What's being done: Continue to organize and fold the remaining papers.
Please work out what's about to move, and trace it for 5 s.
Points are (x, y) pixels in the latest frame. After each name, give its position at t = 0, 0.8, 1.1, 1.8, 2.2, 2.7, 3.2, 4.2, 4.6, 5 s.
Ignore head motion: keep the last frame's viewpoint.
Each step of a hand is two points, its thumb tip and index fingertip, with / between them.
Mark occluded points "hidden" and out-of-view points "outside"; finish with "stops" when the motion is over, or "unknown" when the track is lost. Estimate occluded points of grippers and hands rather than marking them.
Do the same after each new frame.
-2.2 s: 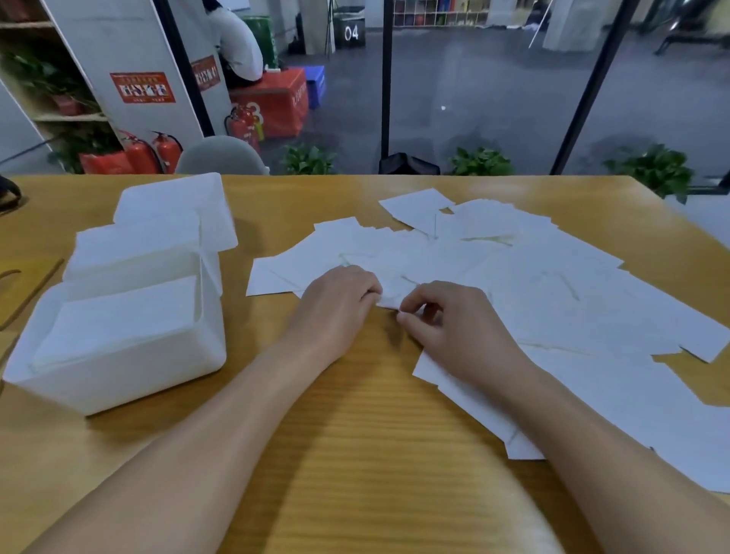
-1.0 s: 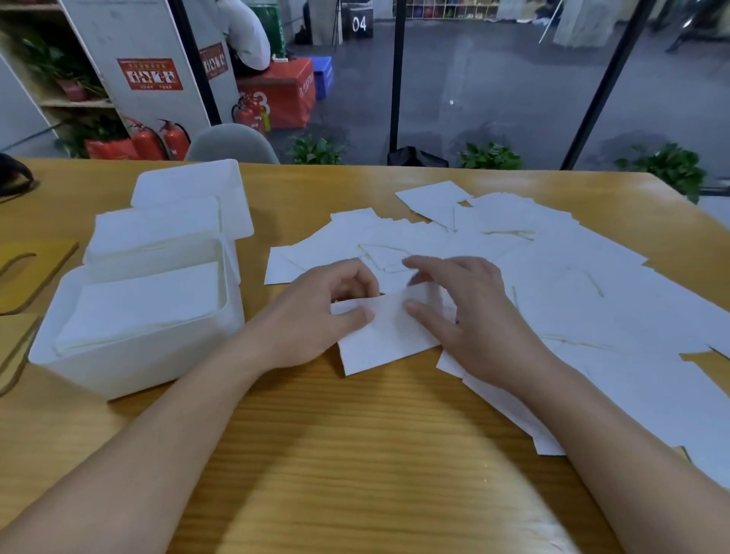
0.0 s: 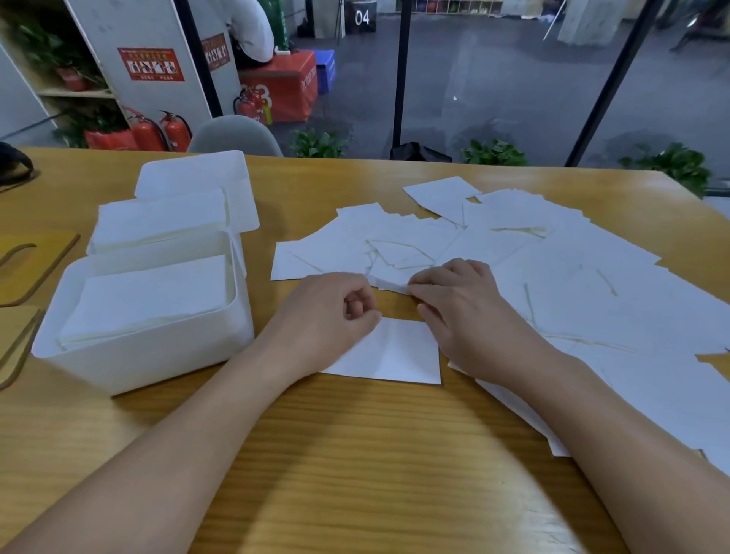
white paper napkin: (405, 282) (413, 301) (413, 303) (396, 324) (385, 349) (375, 347) (386, 346) (392, 358) stops
white paper napkin: (305, 259) (305, 259) (305, 259) (305, 259) (305, 259) (305, 259) (294, 257) (433, 283) (445, 286) (446, 281)
left hand: (378, 313)/(372, 311) (368, 306)/(380, 299) (354, 308)/(387, 293) (362, 283)/(377, 279) (354, 312)/(358, 309) (352, 287)/(354, 266) (340, 272)/(345, 287) (385, 287)/(387, 266) (390, 273)/(405, 267) (397, 281)/(411, 273)
right hand: (424, 302)/(410, 295) (445, 284)/(442, 260) (449, 285)/(440, 286) (434, 293)/(437, 274) (421, 322)/(421, 307) (391, 358)/(384, 332) (402, 340)/(394, 308) (466, 281)/(473, 265) (465, 278)/(474, 250) (476, 273)/(495, 235)

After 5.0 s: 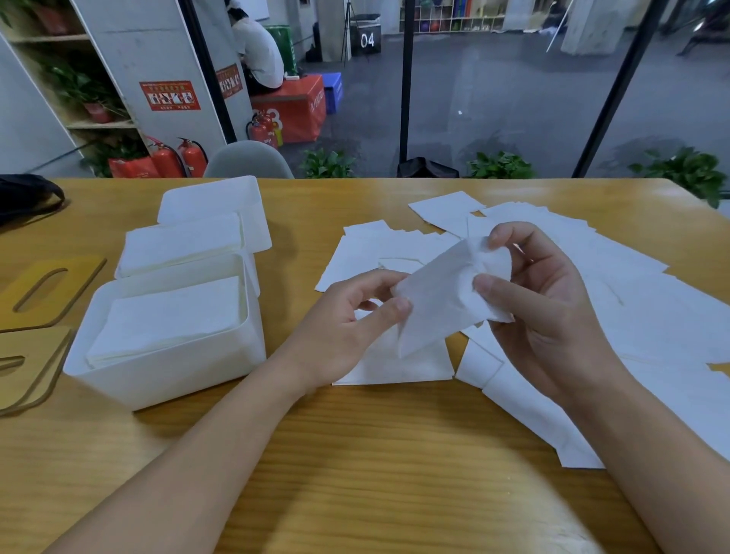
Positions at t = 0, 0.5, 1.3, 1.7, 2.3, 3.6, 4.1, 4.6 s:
white paper napkin: (447, 295) (389, 326) (379, 332) (393, 323) (398, 359) (393, 370) (393, 370) hidden
white paper napkin: (348, 258) (348, 258) (348, 258) (348, 258) (348, 258) (413, 297) (391, 333) (391, 356)
left hand: (402, 296)/(415, 288) (348, 287)/(359, 293) (358, 307)/(361, 291) (381, 311)/(381, 284) (378, 333)/(375, 328) (381, 293)/(386, 309) (380, 305)/(359, 261) (377, 329)/(370, 295)
right hand: (476, 286)/(492, 251) (426, 312)/(430, 300) (408, 318)/(413, 318) (429, 306)/(430, 296) (433, 335)/(433, 328) (463, 270)/(456, 276) (442, 332)/(431, 302) (431, 347)/(427, 335)

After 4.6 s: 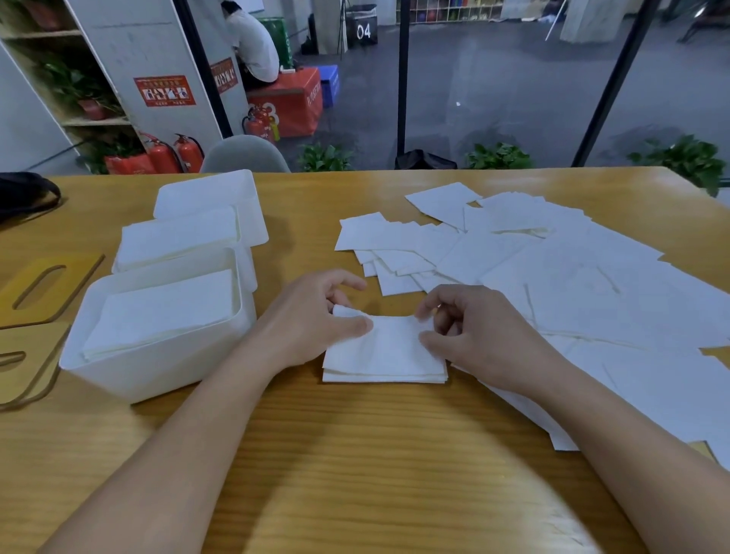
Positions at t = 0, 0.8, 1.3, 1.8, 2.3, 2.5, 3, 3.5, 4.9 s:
white paper napkin: (378, 236) (390, 279) (402, 278) (405, 312) (388, 342) (387, 346) stops
white paper napkin: hidden hidden hidden hidden hidden hidden (370, 264) (367, 267) (416, 288)
left hand: (373, 319)/(366, 286) (370, 297)/(376, 298) (349, 260)/(365, 264) (387, 296)/(384, 283) (368, 309)/(370, 295) (367, 318)/(369, 301) (350, 280)/(362, 282) (350, 287)/(351, 308) (370, 301)/(386, 299)
right hand: (427, 336)/(422, 325) (427, 315)/(424, 306) (430, 303)/(431, 274) (440, 280)/(437, 269) (424, 314)/(423, 294) (423, 329)/(418, 310) (409, 331)/(410, 322) (410, 330)/(411, 321) (460, 249)/(441, 265)

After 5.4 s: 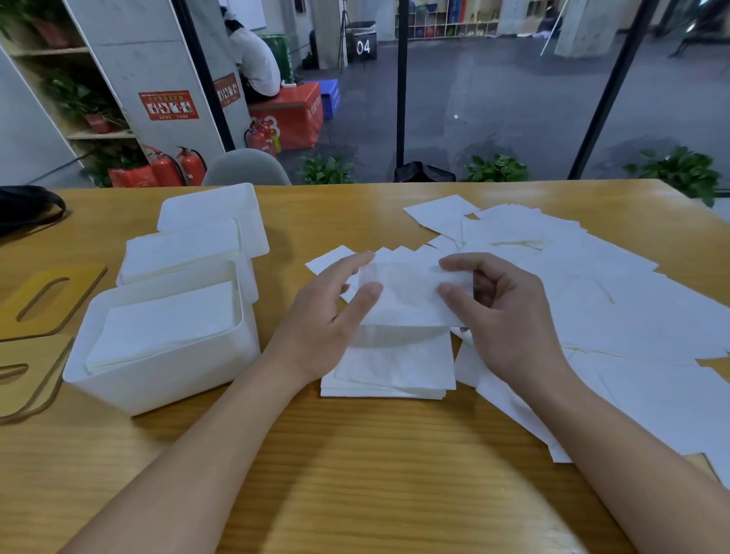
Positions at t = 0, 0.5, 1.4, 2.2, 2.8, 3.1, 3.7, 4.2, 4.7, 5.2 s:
white paper napkin: (411, 297) (399, 331) (395, 355) (382, 359) (382, 359) (382, 359) (382, 359) (382, 359) (382, 359) hidden
white paper napkin: hidden hidden hidden (374, 285) (374, 285) (378, 285) (380, 287) (381, 293) (400, 298) (382, 352)
left hand: (378, 284)/(375, 253) (374, 304)/(384, 293) (378, 315)/(374, 325) (363, 305)/(373, 301) (368, 305)/(383, 306) (371, 302)/(390, 300) (356, 268)/(349, 290) (369, 305)/(370, 294) (370, 281)/(372, 289) (364, 318)/(373, 309)
right hand: (447, 286)/(445, 268) (434, 309)/(435, 310) (424, 348)/(452, 343) (419, 341)/(432, 337) (417, 339)/(429, 341) (415, 340)/(429, 341) (421, 318)/(430, 317) (422, 321)/(430, 316) (436, 286)/(448, 253) (419, 338)/(413, 307)

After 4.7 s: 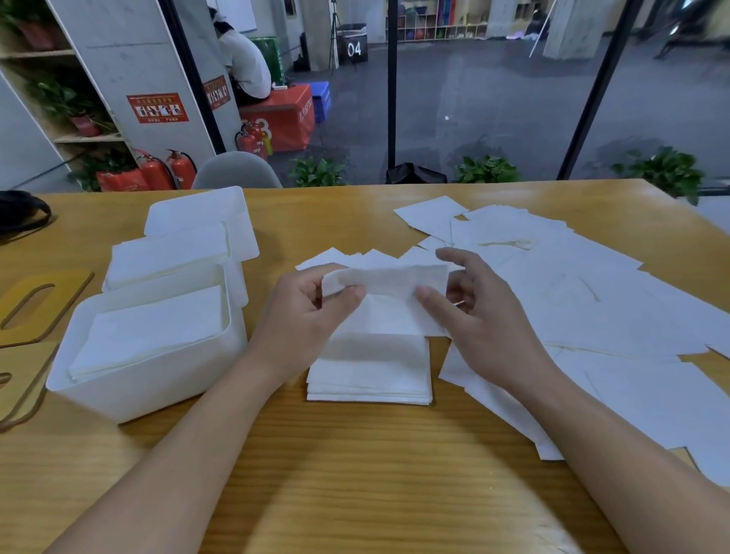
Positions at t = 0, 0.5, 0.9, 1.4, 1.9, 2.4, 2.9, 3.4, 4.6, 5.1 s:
white paper napkin: (388, 299) (371, 354) (371, 360) (371, 360) (371, 360) (371, 360) (371, 360) hidden hidden hidden
white paper napkin: hidden (327, 267) (327, 267) (332, 270) (398, 314) (402, 304) (381, 324) (374, 355) stops
white paper napkin: hidden hidden hidden hidden hidden hidden hidden (370, 282) (390, 282) (375, 298)
left hand: (358, 283)/(360, 291) (353, 320)/(363, 311) (361, 314)/(366, 309) (353, 304)/(349, 312) (399, 336)/(413, 316) (382, 299)/(377, 254) (361, 287)/(362, 267) (349, 316)/(355, 320) (380, 276)/(369, 283) (337, 279)/(345, 284)
right hand: (423, 287)/(436, 254) (407, 339)/(401, 309) (407, 341)/(414, 328) (409, 341)/(413, 339) (423, 288)/(408, 284) (430, 300)/(423, 294) (420, 305)/(418, 281) (408, 329)/(410, 313) (407, 335)/(414, 332) (413, 325)/(418, 319)

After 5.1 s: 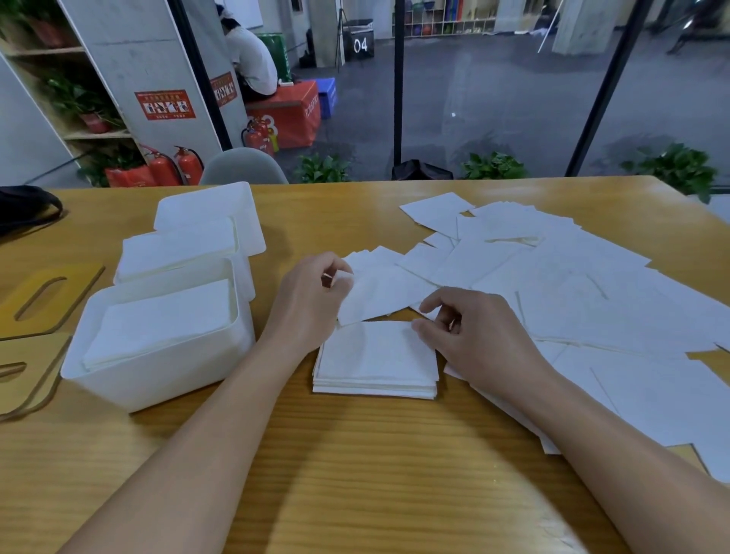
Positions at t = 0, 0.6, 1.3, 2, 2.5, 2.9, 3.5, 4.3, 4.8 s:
white paper napkin: (381, 292) (380, 327) (375, 352) (375, 352) (375, 352) (375, 352) hidden hidden hidden
white paper napkin: hidden (396, 275) (398, 281) (388, 282) (368, 288) (392, 300) (379, 353) (376, 359) (376, 359)
white paper napkin: hidden hidden hidden hidden hidden hidden (406, 287) (406, 301) (393, 309)
left hand: (343, 274)/(351, 279) (349, 294)/(356, 283) (368, 311)/(364, 321) (357, 277)/(361, 253) (349, 285)/(340, 260) (370, 296)/(362, 244) (357, 321)/(355, 313) (376, 309)/(380, 275) (354, 268)/(368, 275)
right hand: (419, 320)/(423, 314) (429, 306)/(427, 291) (427, 317)/(425, 321) (425, 301)/(415, 289) (424, 301)/(424, 321) (435, 288)/(434, 269) (415, 326)/(419, 326) (429, 311)/(421, 308) (436, 284)/(426, 288)

